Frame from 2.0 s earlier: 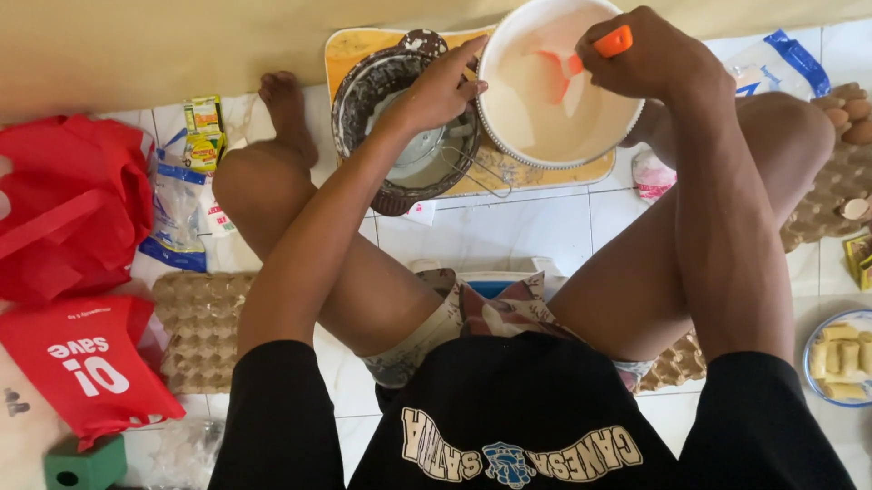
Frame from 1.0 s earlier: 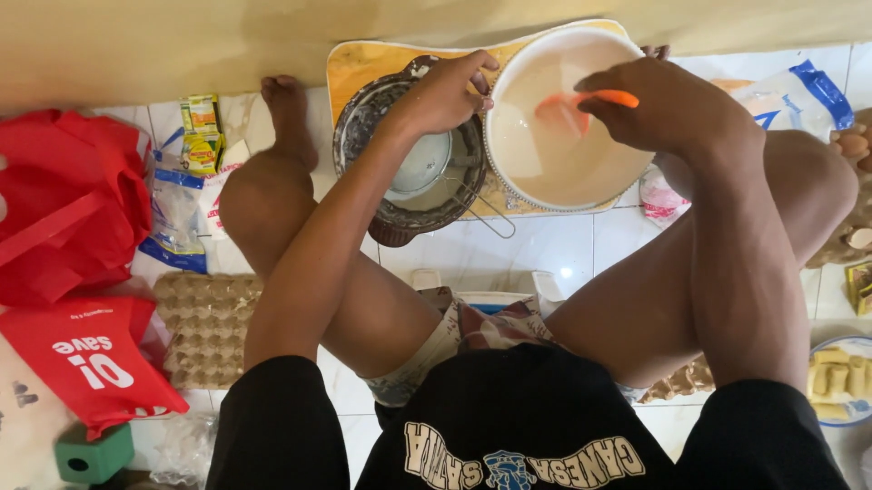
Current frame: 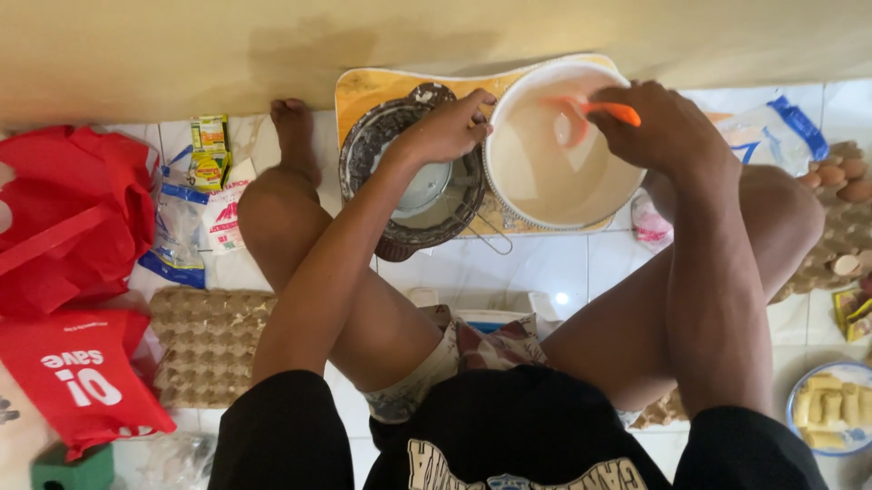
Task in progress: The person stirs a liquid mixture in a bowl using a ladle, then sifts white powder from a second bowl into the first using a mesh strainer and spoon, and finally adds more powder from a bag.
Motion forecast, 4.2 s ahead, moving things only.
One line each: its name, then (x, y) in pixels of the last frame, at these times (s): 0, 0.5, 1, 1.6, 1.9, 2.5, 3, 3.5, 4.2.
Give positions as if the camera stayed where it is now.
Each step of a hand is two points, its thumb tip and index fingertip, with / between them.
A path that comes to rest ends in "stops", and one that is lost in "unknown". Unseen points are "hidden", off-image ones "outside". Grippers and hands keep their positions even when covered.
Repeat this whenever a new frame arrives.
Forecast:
orange plastic ladle: (586, 110) (564, 143) (600, 128) (578, 155) (605, 123) (590, 119) (596, 105) (583, 122) (622, 127)
left hand: (490, 128)/(496, 106) (488, 128)/(496, 105) (486, 127)/(494, 102) (485, 127)/(494, 106) (490, 130)/(492, 111) (490, 133)/(488, 116) (487, 139)/(477, 132) (488, 137)/(465, 125) (479, 142)/(466, 124)
right hand: (595, 113)/(592, 121) (571, 141)/(559, 147) (619, 124)/(622, 136) (591, 154)/(587, 159) (628, 108)/(643, 135) (638, 102)/(622, 113) (654, 91)/(667, 80) (612, 113)/(634, 111) (642, 122)/(679, 132)

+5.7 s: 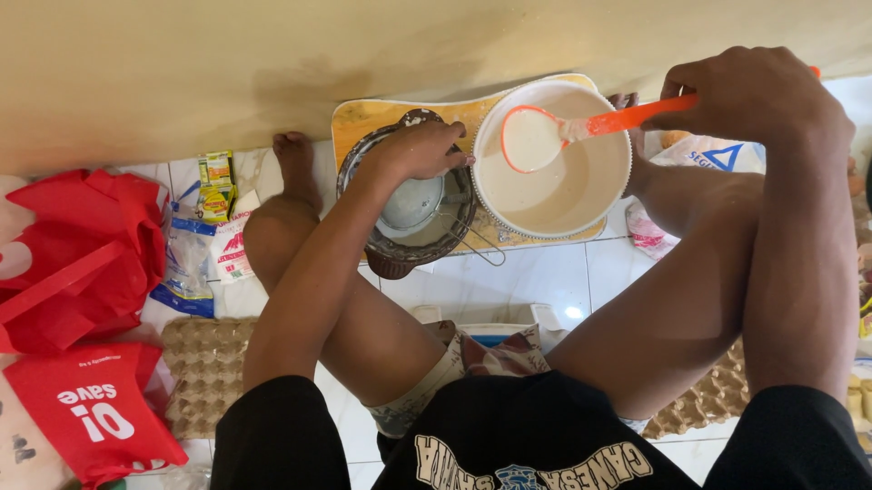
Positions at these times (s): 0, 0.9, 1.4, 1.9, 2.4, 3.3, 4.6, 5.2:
orange plastic ladle: (613, 122) (613, 116) (613, 111) (614, 107) (618, 101) (623, 95) (598, 116) (558, 144)
left hand: (471, 159)/(457, 142) (470, 160)/(456, 141) (470, 159)/(454, 142) (471, 160)/(456, 141) (470, 160)/(457, 139) (470, 161)/(458, 140) (471, 161)/(457, 141) (475, 153)/(470, 127)
right hand: (646, 110)/(686, 120) (639, 107)/(685, 111) (654, 111)/(688, 108) (653, 108)/(689, 102) (659, 105)/(693, 90) (663, 99)/(701, 93) (666, 108)/(651, 99) (598, 139)/(565, 133)

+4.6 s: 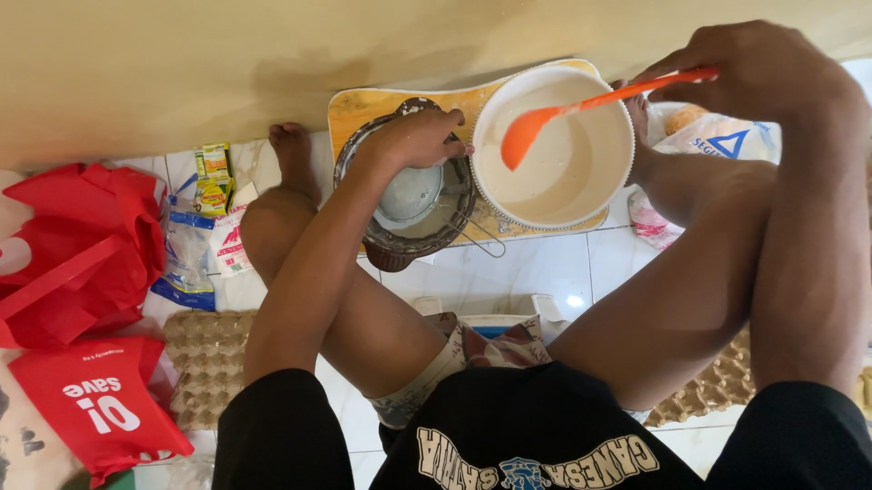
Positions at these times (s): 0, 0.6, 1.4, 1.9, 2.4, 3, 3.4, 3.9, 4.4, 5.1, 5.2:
orange plastic ladle: (599, 101) (559, 130) (594, 108) (572, 113) (560, 150) (566, 108) (551, 149) (572, 108) (580, 130) (582, 134) (584, 117)
left hand: (470, 149)/(455, 129) (473, 141)/(469, 114) (474, 141)/(470, 116) (472, 142)/(466, 126) (473, 142)/(461, 135) (472, 142)/(466, 126) stops
right hand: (670, 91)/(654, 81) (600, 124)/(565, 119) (657, 101)/(616, 93) (617, 117)/(632, 112) (616, 143)/(588, 152) (626, 118)/(598, 110) (607, 145)/(567, 146) (625, 112)/(595, 105) (645, 120)/(642, 120) (627, 122)/(642, 127) (650, 114)/(632, 116)

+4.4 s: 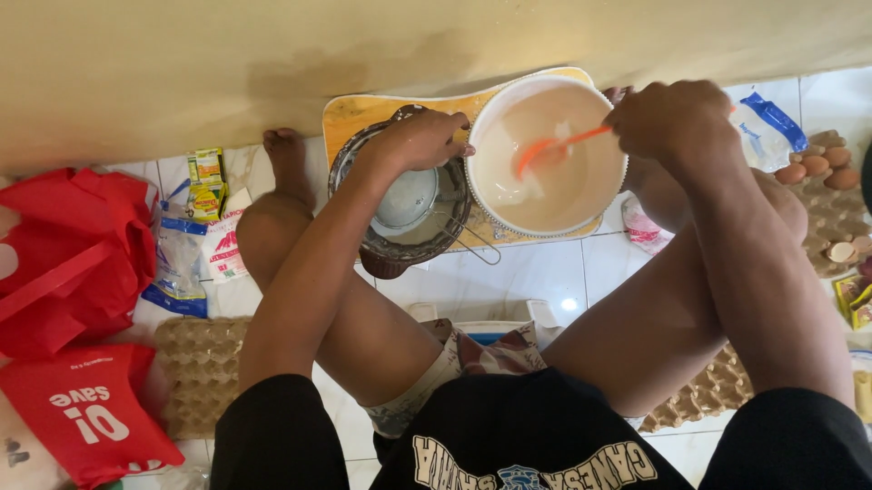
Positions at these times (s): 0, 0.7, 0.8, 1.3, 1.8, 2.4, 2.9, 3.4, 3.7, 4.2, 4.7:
orange plastic ladle: (575, 139) (578, 142) (579, 126) (558, 159) (540, 135) (558, 120) (563, 134) (538, 140) (567, 134) (546, 155) (551, 123)
right hand: (640, 129)/(636, 129) (622, 131)/(637, 136) (644, 124)/(626, 125) (616, 146)/(606, 167) (588, 132)/(576, 136) (618, 121)/(586, 116) (616, 119)/(602, 126) (613, 137)/(572, 126) (641, 129)/(613, 126) (613, 141)/(568, 142) (609, 127)/(576, 120)

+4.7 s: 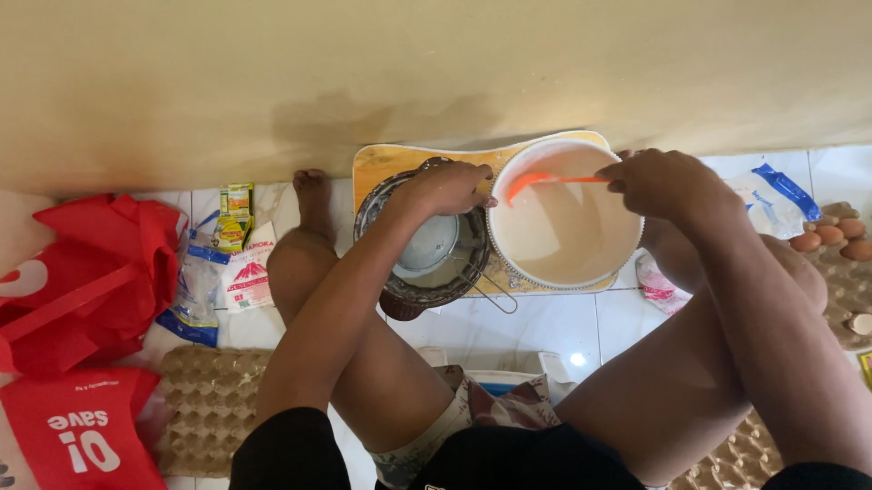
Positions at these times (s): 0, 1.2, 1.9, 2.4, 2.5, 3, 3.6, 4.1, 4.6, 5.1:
orange plastic ladle: (570, 180) (596, 195) (597, 200) (571, 209) (588, 213) (591, 185) (580, 186) (602, 184) (601, 205) (579, 214)
left hand: (492, 202)/(487, 182) (491, 201)/(483, 190) (492, 201)/(488, 185) (492, 202)/(489, 182) (492, 201)/(488, 188) (471, 172)/(478, 182) (457, 171)/(464, 172) (498, 175)/(513, 159) stops
right hand: (625, 187)/(593, 178) (652, 186)/(654, 199) (645, 192)/(653, 196) (621, 199)/(591, 196) (639, 198)/(637, 171) (648, 191)/(634, 179) (631, 191)/(593, 182) (638, 183)/(651, 196) (637, 195)/(649, 202) (636, 202)/(598, 200)

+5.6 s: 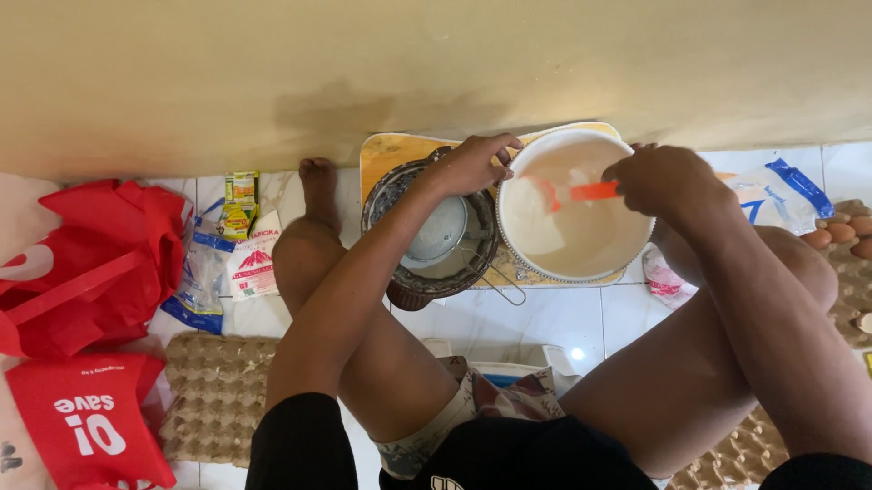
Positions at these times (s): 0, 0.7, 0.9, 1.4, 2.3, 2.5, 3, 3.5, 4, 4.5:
orange plastic ladle: (591, 192) (620, 184) (601, 209) stops
dark brown bowl with handles: (429, 229) (429, 229) (429, 229) (429, 229) (429, 229) (429, 229) (430, 232) (434, 233) (406, 213) (475, 150)
metal mesh strainer: (435, 229) (435, 229) (435, 229) (430, 225) (401, 200) (407, 191) (404, 217) (406, 223) (378, 195) (430, 134)
metal spoon: hidden hidden (471, 236) (471, 236) (471, 236) (471, 236) (455, 249) (460, 258) (470, 194) (560, 111)
left hand: (508, 172)/(522, 153) (507, 171)/(521, 153) (475, 161)/(495, 145) (371, 229)/(369, 217) (427, 212)/(419, 178) (418, 171)/(424, 155) (396, 175)/(398, 175) (406, 177)/(400, 184) (388, 165)/(386, 150) (452, 83)/(438, 57)
right hand: (646, 188)/(621, 199) (668, 169)/(669, 164) (622, 157)/(632, 137) (466, 276)/(480, 255) (409, 212)/(396, 183) (430, 191)/(434, 161) (478, 248)/(476, 246) (476, 254)/(474, 249) (500, 189)/(488, 194) (609, 103)/(632, 142)

